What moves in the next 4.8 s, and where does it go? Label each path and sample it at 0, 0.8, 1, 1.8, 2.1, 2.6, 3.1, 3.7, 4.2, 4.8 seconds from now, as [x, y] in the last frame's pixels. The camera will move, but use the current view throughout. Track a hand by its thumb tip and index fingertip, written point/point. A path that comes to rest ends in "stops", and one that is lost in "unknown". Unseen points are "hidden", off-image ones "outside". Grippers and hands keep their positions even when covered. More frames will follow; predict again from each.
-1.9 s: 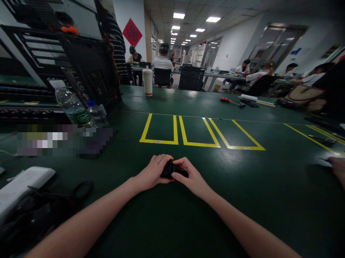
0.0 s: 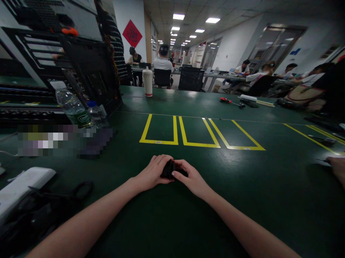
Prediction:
right hand: [175, 173]/[172, 164] [174, 180]/[173, 166] [175, 175]/[173, 166] [175, 177]/[173, 164] [174, 175]/[173, 166] [174, 180]/[174, 167] [175, 180]/[174, 167] [174, 174]/[174, 165] stops

